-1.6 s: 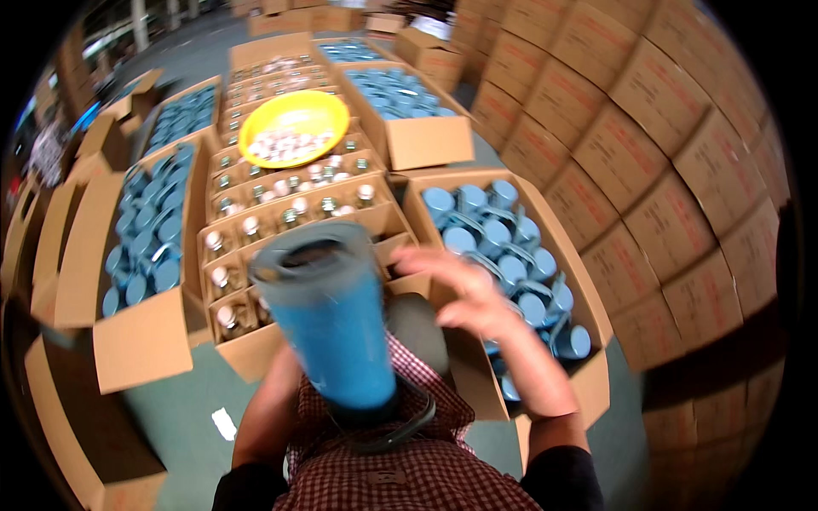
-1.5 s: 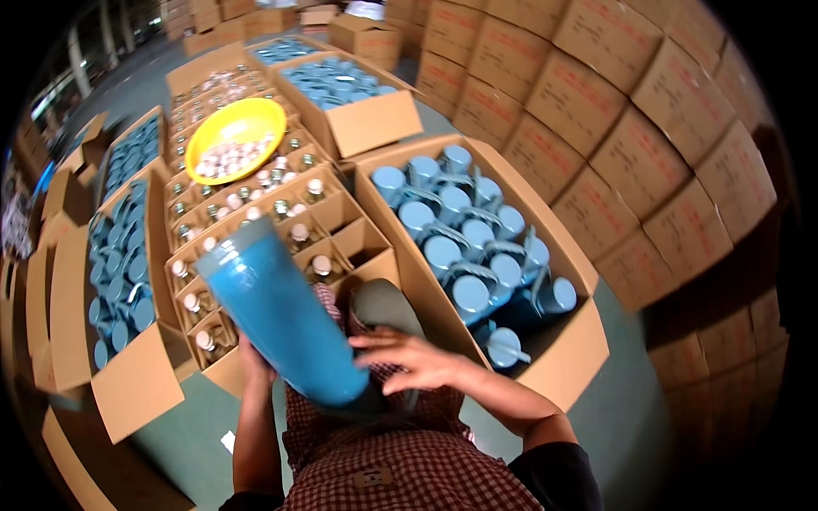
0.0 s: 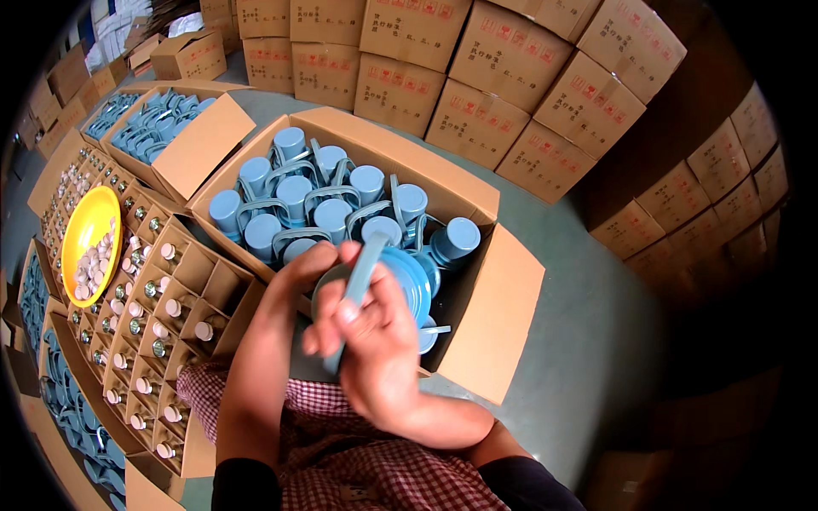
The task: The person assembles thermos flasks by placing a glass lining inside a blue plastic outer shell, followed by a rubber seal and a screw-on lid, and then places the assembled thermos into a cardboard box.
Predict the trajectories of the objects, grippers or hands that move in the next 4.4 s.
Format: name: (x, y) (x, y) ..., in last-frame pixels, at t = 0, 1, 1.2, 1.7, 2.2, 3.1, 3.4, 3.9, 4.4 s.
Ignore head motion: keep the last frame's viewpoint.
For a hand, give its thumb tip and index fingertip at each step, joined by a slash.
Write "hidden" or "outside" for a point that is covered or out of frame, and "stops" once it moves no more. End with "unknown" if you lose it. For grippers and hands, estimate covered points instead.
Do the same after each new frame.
blue thermos flask: (383, 287) (378, 276) (372, 288) (355, 303) (346, 318) (340, 300) (345, 294) stops
blue thermos flask: (456, 240) (456, 240) (456, 240) (456, 240) (456, 240) (456, 240) (456, 238) (447, 212) (211, 323)
left hand: (353, 261)/(363, 261) (311, 279)/(320, 256) (330, 292)/(330, 265) (338, 312)/(333, 288) (324, 324)/(318, 302) (389, 298)/(387, 301) (391, 304)/(388, 294) (336, 290)/(342, 286) (214, 300)/(244, 287)
right hand: (336, 305)/(342, 252) (307, 286)/(298, 243) (292, 344)/(284, 297) (375, 196)/(363, 203) (426, 276)/(419, 274) (469, 251)/(478, 238) (437, 238)/(443, 235) (461, 190)/(463, 185) (304, 479)/(267, 469)

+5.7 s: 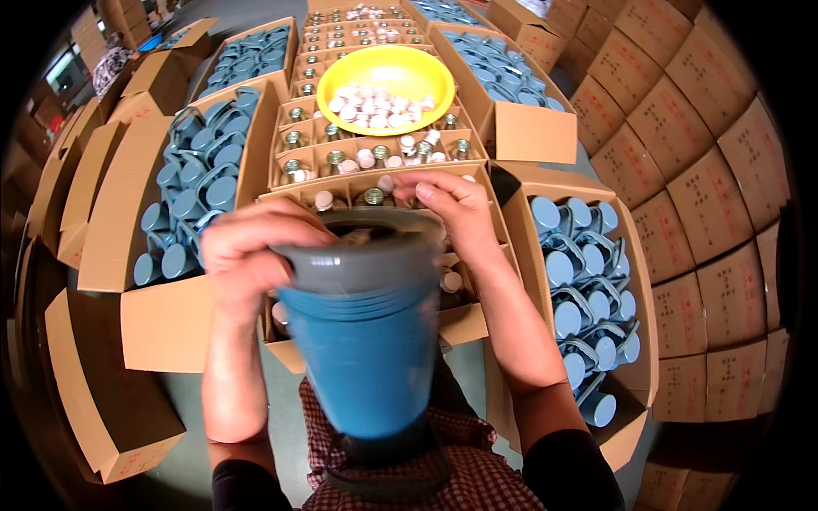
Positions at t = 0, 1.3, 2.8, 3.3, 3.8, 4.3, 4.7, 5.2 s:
blue thermos flask: (367, 351) (420, 338) (425, 346) (437, 375) (405, 354) (392, 345) (403, 340) (411, 355)
silver glass liner: (449, 286) (418, 126) hidden hidden hidden hidden hidden hidden
grey screw-on lid: (364, 249) (267, 163) (453, 257) (464, 284) (417, 265) (409, 256) (436, 246) (458, 248)
left hand: (284, 253)/(310, 216) (371, 112)/(403, 109) (400, 292)/(424, 247) (456, 403)/(442, 300) (412, 313)/(392, 269) (415, 303)/(398, 266) (448, 280)/(439, 254) (471, 276)/(449, 263)
right hand: (430, 195)/(411, 185) (560, 61)/(540, 23) (549, 241)/(487, 226) (564, 357)/(516, 279) (462, 239)/(462, 252) (465, 201)/(437, 236) (480, 189)/(430, 201) (488, 193)/(405, 192)

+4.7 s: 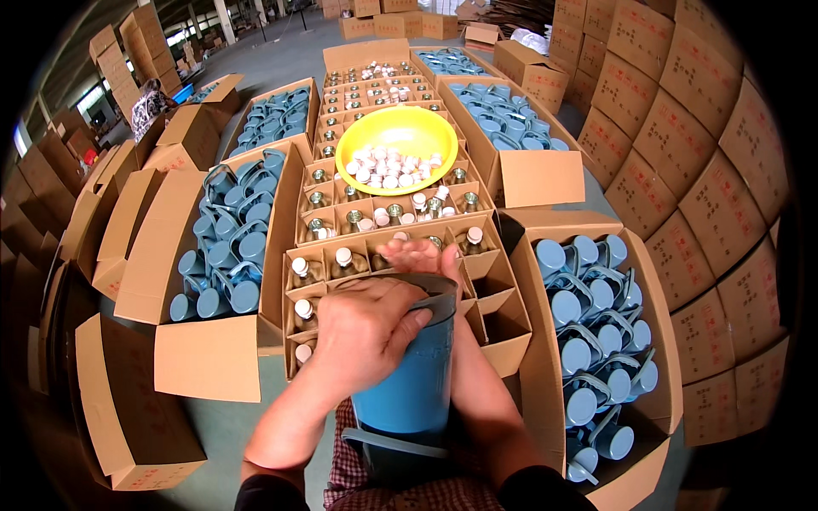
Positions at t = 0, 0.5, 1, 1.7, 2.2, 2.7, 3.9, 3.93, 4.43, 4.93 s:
blue thermos flask: (403, 379) (407, 392) (400, 389) (443, 446) (425, 362) (557, 351) (614, 438) stops
blue thermos flask: (615, 442) (615, 442) (615, 442) (615, 442) (615, 442) (615, 442) (664, 422) (661, 422) (646, 422) (646, 422)
blue thermos flask: (644, 377) (644, 377) (644, 377) (644, 377) (644, 377) (644, 377) (644, 377) (644, 377) (638, 375) (669, 378)
grey screw-on lid: (415, 294) (430, 294) (407, 317) (436, 437) (430, 277) (621, 255) hidden hidden hidden hidden
left hand: (418, 321)/(409, 300) (433, 316)/(415, 306) (409, 341)/(410, 318) (452, 315)/(471, 313) (390, 375)/(404, 366) (520, 331)/(534, 334) (547, 387)/(557, 378) (547, 388)/(557, 379) (535, 383)/(547, 376) (544, 382)/(555, 379)
right hand: (458, 241)/(415, 256) (460, 244)/(390, 250) (443, 266)/(417, 286) (467, 437)/(445, 420) (524, 431)/(511, 382) (557, 505)/(568, 493) (689, 432)/(685, 434) (683, 431)/(679, 432) (651, 360)/(653, 371) (694, 377)/(691, 385)

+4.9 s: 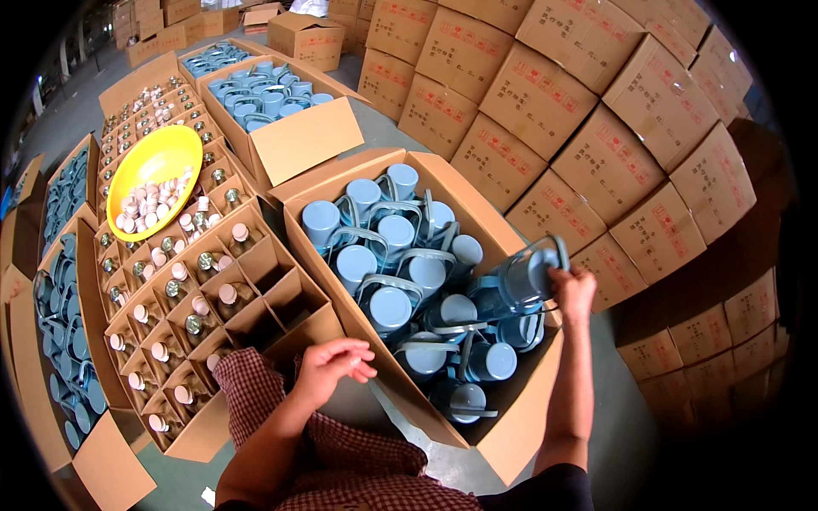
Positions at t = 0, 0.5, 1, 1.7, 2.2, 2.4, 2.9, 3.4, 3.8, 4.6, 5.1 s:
blue thermos flask: (518, 284) (264, 341) (231, 406) (120, 439) (116, 421) (116, 421) (116, 421) (116, 421) (116, 421) (169, 440) (180, 429)
silver glass liner: (234, 296) hidden hidden hidden (223, 297) (172, 285) (65, 271) (131, 373) (136, 371) hidden hidden
grey screw-on lid: hidden (201, 193) (139, 364) (90, 383) (118, 330) (114, 319) (41, 347) (54, 368) (63, 330) (123, 372) (150, 343)
left hand: (352, 356)/(364, 346) (254, 298)/(285, 293) (228, 381)/(233, 368) (72, 385)/(80, 376) (98, 334)/(109, 320) (120, 328)/(133, 316) (57, 278)/(70, 274) (59, 341)/(81, 328) (51, 366)/(45, 339) (160, 422)/(121, 389) (147, 387)/(126, 369)
right hand: (551, 271)/(552, 280) (370, 496)/(361, 487) (139, 369)/(149, 337) (186, 299)/(181, 290) (236, 298)/(223, 277) (182, 269)/(150, 238) (76, 213)/(72, 150) (152, 355)/(118, 349) (137, 339)/(118, 323) (135, 376)/(162, 338) (178, 261)/(146, 295)

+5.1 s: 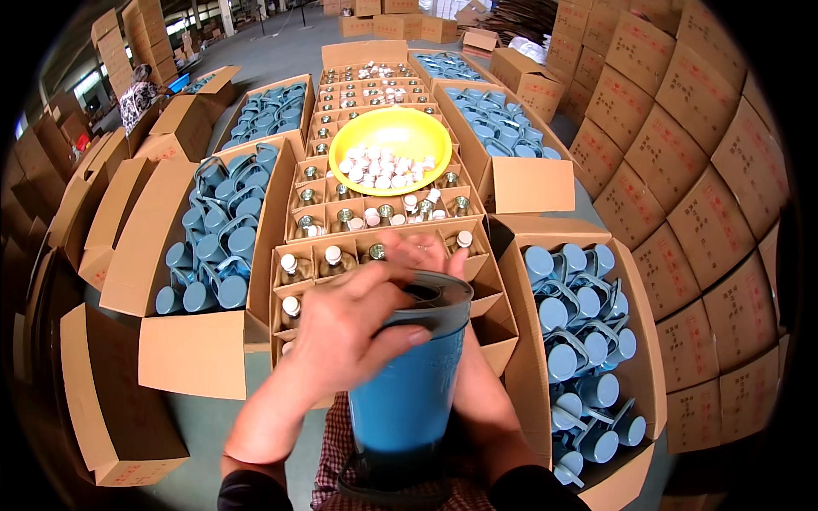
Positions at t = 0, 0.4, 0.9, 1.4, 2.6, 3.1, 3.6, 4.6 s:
blue thermos flask: (403, 383) (406, 378) (408, 385) (406, 417) (380, 366) (571, 382) (625, 404) (630, 382)
grey screw-on lid: (424, 298) (424, 303) (445, 302) (393, 358) (345, 266) hidden hidden hidden
left hand: (421, 335)/(405, 309) (414, 326)/(409, 294) (435, 341)/(419, 311) (392, 296)/(418, 296) (348, 367)/(368, 361) (564, 374)/(574, 380) (629, 396)/(637, 403) (573, 402)/(577, 405)
right hand: (473, 244)/(420, 253) (484, 248)/(411, 246) (462, 252)/(418, 259) (460, 350)/(431, 360) (466, 499)/(484, 463) (632, 427)/(629, 413) (635, 425)/(637, 420) (592, 390)/(604, 379)

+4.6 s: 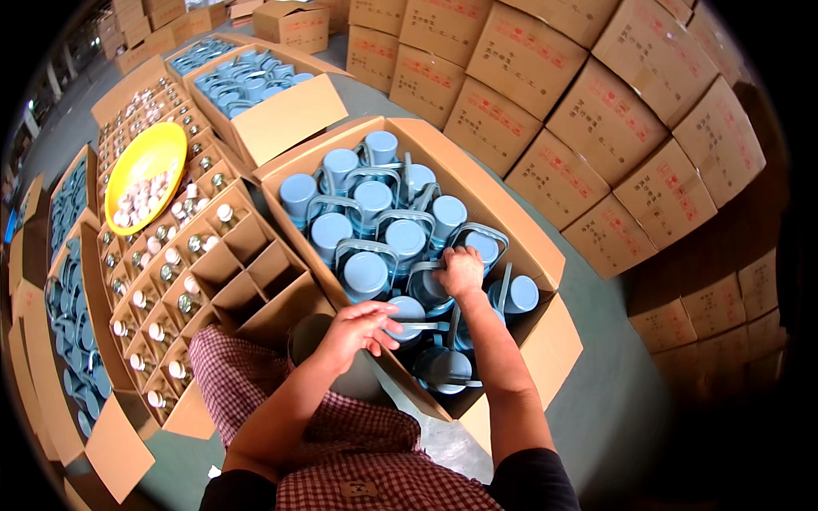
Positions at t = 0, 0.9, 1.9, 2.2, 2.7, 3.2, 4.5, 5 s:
blue thermos flask: (432, 286) (150, 358) (166, 406) (115, 431) (212, 379) (212, 379) (212, 379) (242, 366)
silver glass liner: hidden hidden hidden hidden hidden (164, 307) (100, 375) hidden
grey screw-on lid: hidden (69, 343) (100, 373) (96, 374) (100, 355) (113, 347) (50, 336) (83, 355)
left hand: (382, 313)/(396, 311) (140, 331)/(143, 308) (193, 369)/(194, 350) (103, 417)/(89, 368) (82, 372)/(89, 355) (114, 355)/(123, 337) (41, 357)/(42, 336) (73, 398)/(70, 360)
right hand: (437, 278)/(444, 259) (336, 340)/(325, 342) (87, 355)/(91, 332) (80, 335)/(88, 352) (221, 343)/(212, 336) (157, 283)/(138, 263) (102, 359)/(88, 361) (95, 285)/(94, 309)

